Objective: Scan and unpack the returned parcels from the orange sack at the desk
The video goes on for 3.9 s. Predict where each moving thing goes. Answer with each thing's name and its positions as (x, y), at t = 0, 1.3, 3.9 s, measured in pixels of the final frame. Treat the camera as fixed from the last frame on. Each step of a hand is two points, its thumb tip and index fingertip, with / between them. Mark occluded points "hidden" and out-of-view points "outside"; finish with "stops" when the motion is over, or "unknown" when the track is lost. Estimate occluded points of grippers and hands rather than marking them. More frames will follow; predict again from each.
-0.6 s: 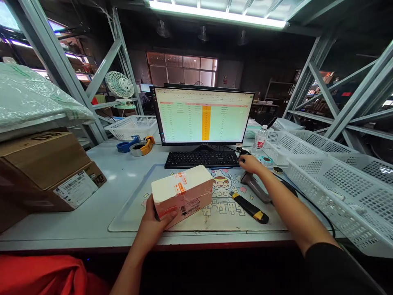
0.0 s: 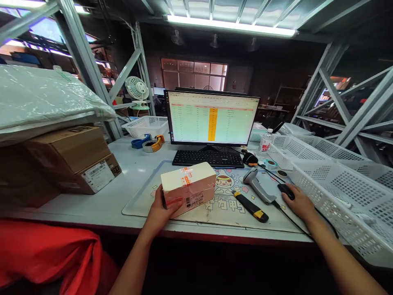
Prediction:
cream and pink taped box: (189, 188) (196, 199) (188, 189)
grey barcode scanner: (258, 185) (256, 181) (238, 236)
left hand: (181, 199)/(168, 185) (182, 218)/(182, 201) (161, 193)/(161, 186)
right hand: (283, 193)/(284, 185) (255, 187)/(257, 186) (248, 253)/(248, 243)

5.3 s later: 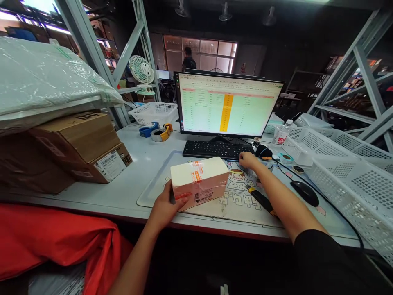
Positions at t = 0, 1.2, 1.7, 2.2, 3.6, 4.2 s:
cream and pink taped box: (200, 183) (207, 198) (204, 196) (215, 197) (216, 203) (216, 203)
black and yellow utility knife: (261, 199) (267, 199) (260, 199) (255, 196) (255, 187) (273, 199)
left hand: (187, 196)/(177, 180) (178, 200)/(186, 185) (180, 183)/(183, 171) (193, 187)/(193, 177) (191, 201)/(195, 188) (190, 200)/(195, 188)
right hand: (242, 160)/(240, 161) (261, 190)/(255, 184) (249, 192)/(243, 187) (239, 188)/(234, 183) (239, 187)/(233, 181) (250, 198)/(249, 201)

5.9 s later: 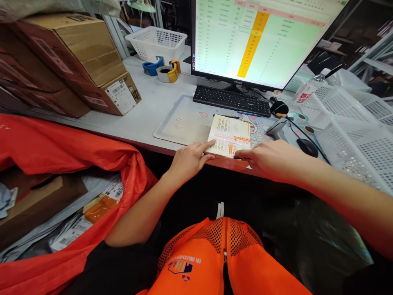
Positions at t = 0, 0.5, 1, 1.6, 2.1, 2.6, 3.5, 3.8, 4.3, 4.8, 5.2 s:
cream and pink taped box: (229, 139) (229, 140) (229, 140) (229, 139) (229, 139) (230, 140) (221, 138) (227, 144) (231, 142) (232, 139) (220, 134)
black and yellow utility knife: (252, 161) (262, 157) (261, 160) (255, 160) (254, 160) (243, 157) (260, 156) (265, 156) (257, 158) (263, 158) (257, 140)
left hand: (212, 155)/(213, 141) (212, 155)/(214, 141) (213, 156)/(214, 141) (213, 155)/(215, 141) (209, 151)/(215, 140) (210, 150)/(217, 142) (209, 154)/(217, 143) (210, 154)/(217, 143) (212, 155)/(217, 143) (206, 148)/(211, 138) (208, 132)/(207, 123)
right hand: (246, 162)/(237, 157) (261, 159)/(246, 154) (260, 159)/(244, 155) (253, 161)/(240, 157) (250, 160)/(237, 155) (242, 160)/(228, 153) unknown

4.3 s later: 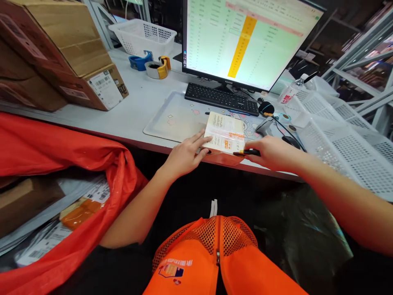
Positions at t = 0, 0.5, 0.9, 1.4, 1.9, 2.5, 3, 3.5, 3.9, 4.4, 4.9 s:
cream and pink taped box: (224, 138) (225, 135) (214, 131) (207, 130) (212, 130) (213, 128) (212, 131) (222, 138) (230, 142) (231, 147) (237, 156)
black and yellow utility knife: (249, 152) (253, 153) (247, 136) (214, 135) (247, 132) (252, 137) (282, 149) stops
left hand: (206, 150)/(211, 139) (201, 143)/(205, 134) (202, 128)/(201, 120) (201, 129)/(205, 121) (199, 129)/(204, 121) (210, 147)/(211, 134) (193, 150)/(208, 137) (201, 148)/(205, 117) (206, 146)/(220, 116) (218, 155)/(227, 122) (214, 159)/(238, 128)
right hand: (246, 155)/(242, 154) (255, 154)/(252, 154) (244, 137)/(241, 137) (211, 135)/(214, 134) (240, 134)/(246, 135) (248, 136)/(249, 132) unknown

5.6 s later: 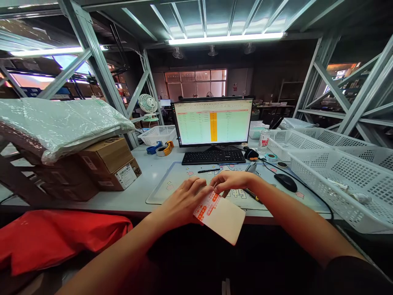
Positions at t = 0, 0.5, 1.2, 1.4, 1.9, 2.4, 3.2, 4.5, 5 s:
cream and pink taped box: (220, 216) (221, 217) (222, 206) (219, 202) (192, 189) (180, 191) (173, 196) (178, 197) (176, 200)
white packing sheet: hidden hidden hidden hidden (212, 182) (197, 177) (173, 176) (171, 180) (171, 181)
left hand: (203, 215)/(214, 188) (205, 212)/(214, 191) (203, 211)/(213, 187) (201, 208)/(209, 184) (162, 175)/(166, 162) (147, 180)/(147, 173) (198, 201)/(192, 188) (195, 208)/(186, 185) (190, 210)/(185, 196)
right hand: (215, 195)/(211, 193) (216, 198)/(212, 195) (227, 178)/(216, 174) (224, 173)/(216, 173) (220, 184)/(220, 172) (207, 170)/(210, 160) (196, 188)/(196, 177) (206, 195)/(199, 168) (208, 183)/(191, 175)

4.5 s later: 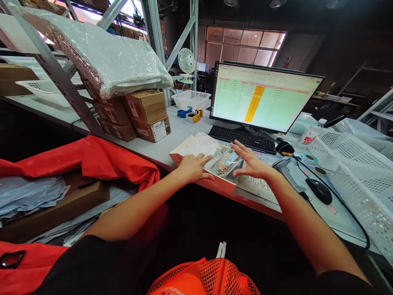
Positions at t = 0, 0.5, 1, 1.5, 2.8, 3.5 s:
cream and pink taped box: (206, 164) (202, 166) (201, 164) (181, 150) stops
clear oval zip pouch: (225, 164) (225, 164) (220, 164) (265, 130) (256, 204) (240, 191)
white packing sheet: (200, 146) (200, 147) (197, 145) (171, 135) (178, 141) (178, 141)
left hand: (216, 179)/(212, 156) (211, 179)/(208, 165) (209, 177)/(206, 164) (188, 157)/(185, 147) (240, 212)/(229, 176) (224, 198)/(240, 189)
right hand: (231, 172)/(230, 144) (234, 161)/(219, 148) (227, 159)/(206, 152) (279, 134)/(272, 131) (266, 217)/(267, 190) (254, 205)/(253, 203)

